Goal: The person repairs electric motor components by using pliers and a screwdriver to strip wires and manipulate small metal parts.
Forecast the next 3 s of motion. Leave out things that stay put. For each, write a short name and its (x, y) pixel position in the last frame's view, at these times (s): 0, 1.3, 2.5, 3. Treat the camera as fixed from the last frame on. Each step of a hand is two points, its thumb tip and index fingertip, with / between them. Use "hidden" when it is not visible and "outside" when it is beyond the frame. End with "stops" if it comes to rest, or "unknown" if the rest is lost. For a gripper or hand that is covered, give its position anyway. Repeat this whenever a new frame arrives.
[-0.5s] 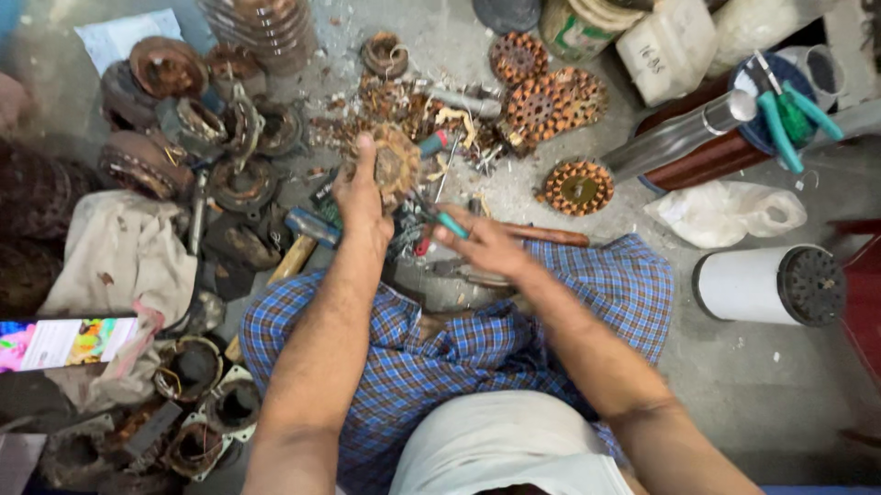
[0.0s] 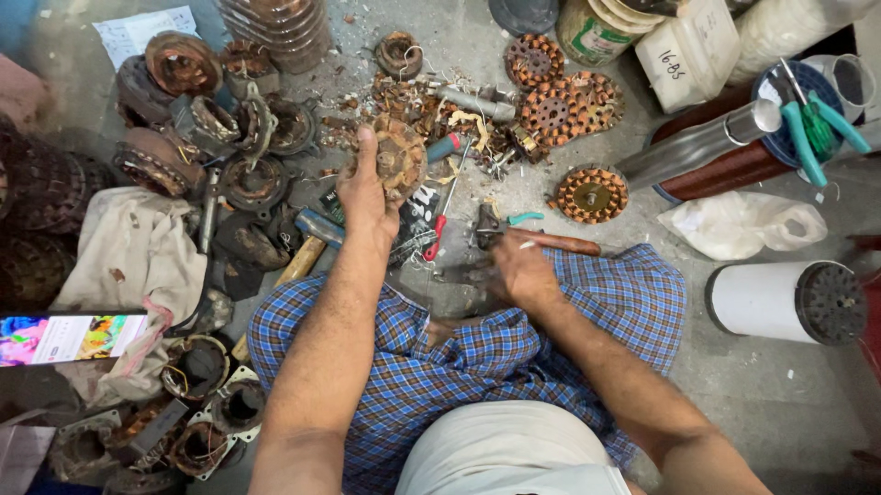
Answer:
dark metal long-nose pliers: (476, 275) (461, 225) (478, 277) (481, 274)
left hand: (364, 132)/(376, 137) (395, 135)/(379, 137) (360, 133)/(374, 141) (338, 133)/(369, 128)
right hand: (492, 283)/(500, 252) (464, 258)/(465, 251) (484, 301)/(486, 276) (504, 241)/(519, 228)

